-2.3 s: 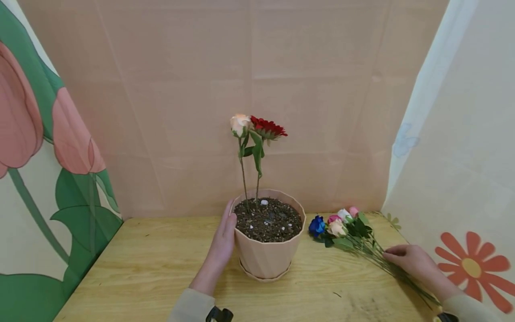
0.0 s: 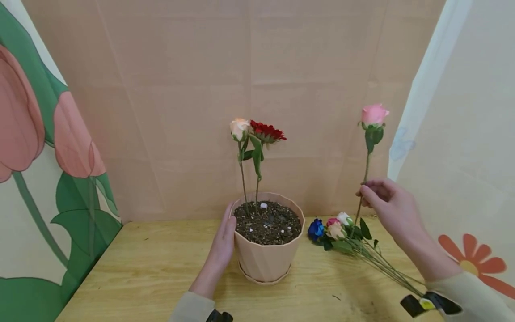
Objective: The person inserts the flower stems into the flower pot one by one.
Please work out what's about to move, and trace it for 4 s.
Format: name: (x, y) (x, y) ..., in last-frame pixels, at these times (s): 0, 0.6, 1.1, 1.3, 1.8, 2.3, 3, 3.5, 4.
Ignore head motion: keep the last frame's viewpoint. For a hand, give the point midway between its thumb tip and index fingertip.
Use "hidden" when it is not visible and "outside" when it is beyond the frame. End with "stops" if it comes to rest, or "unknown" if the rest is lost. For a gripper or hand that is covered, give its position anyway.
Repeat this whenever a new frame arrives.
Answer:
light pink rose: (369, 152) (347, 136) (322, 136) (314, 137) (301, 142) (290, 146) (284, 148) (284, 152) (284, 155)
right hand: (371, 188) (342, 171) (318, 167) (310, 167) (301, 170) (292, 173) (288, 174) (287, 181) (286, 185)

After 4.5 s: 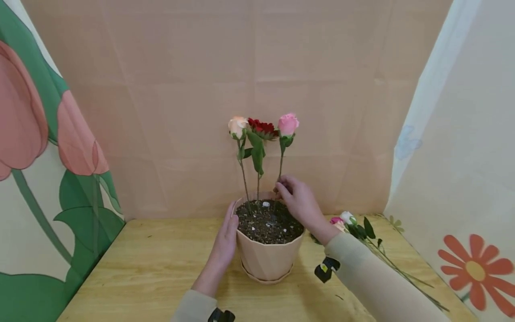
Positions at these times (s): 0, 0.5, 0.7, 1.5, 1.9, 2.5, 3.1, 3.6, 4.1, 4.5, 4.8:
right hand: (286, 186) (287, 187) (287, 186) (289, 181) (306, 180) (349, 194) (383, 217) (396, 234) (398, 247) (396, 251) (395, 254)

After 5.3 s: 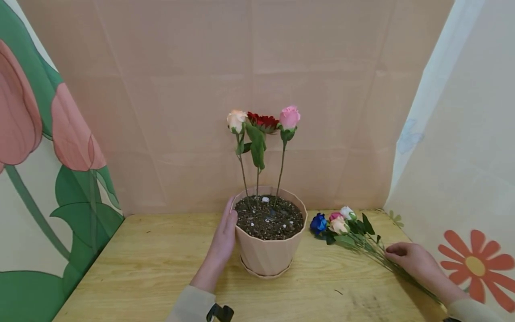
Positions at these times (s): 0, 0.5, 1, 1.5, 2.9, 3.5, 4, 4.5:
white rose: (360, 224) (363, 222) (364, 201) (357, 187) (323, 126) (304, 140) (306, 145) (303, 148)
right hand: (395, 252) (397, 248) (395, 228) (380, 212) (324, 161) (305, 171) (304, 175) (302, 176)

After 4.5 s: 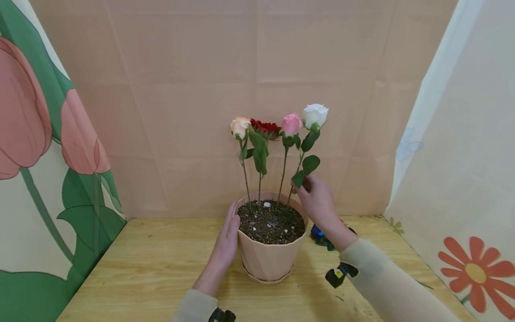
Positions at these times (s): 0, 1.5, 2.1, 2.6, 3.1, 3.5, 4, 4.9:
right hand: (303, 181) (298, 191) (300, 192) (313, 190) (340, 197) (358, 209) (377, 227) (392, 253)

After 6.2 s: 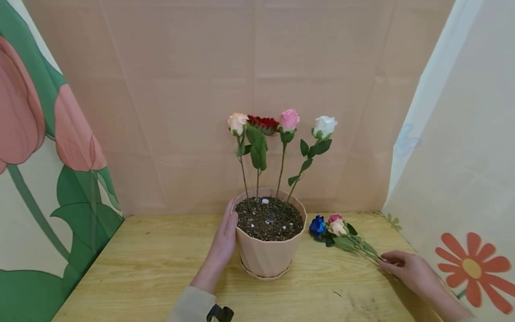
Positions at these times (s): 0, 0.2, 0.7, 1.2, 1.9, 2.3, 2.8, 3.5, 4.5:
peach rose: (352, 239) (352, 239) (353, 239) (354, 231) (363, 198) (370, 173) (368, 150) (312, 126) (252, 143)
right hand: (388, 260) (389, 263) (389, 265) (392, 255) (387, 227) (385, 210) (375, 188) (316, 170) (259, 174)

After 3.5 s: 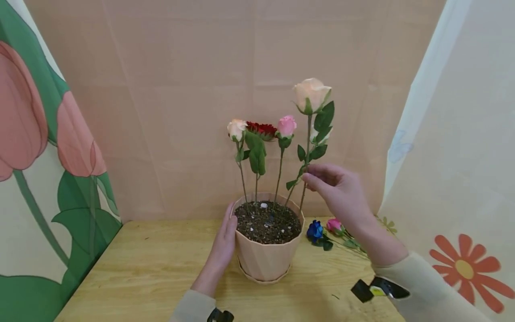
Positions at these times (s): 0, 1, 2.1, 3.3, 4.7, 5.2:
peach rose: (309, 131) (251, 148) (240, 160) (234, 164) stops
right hand: (313, 174) (258, 179) (251, 191) (249, 194) (305, 210) (343, 216)

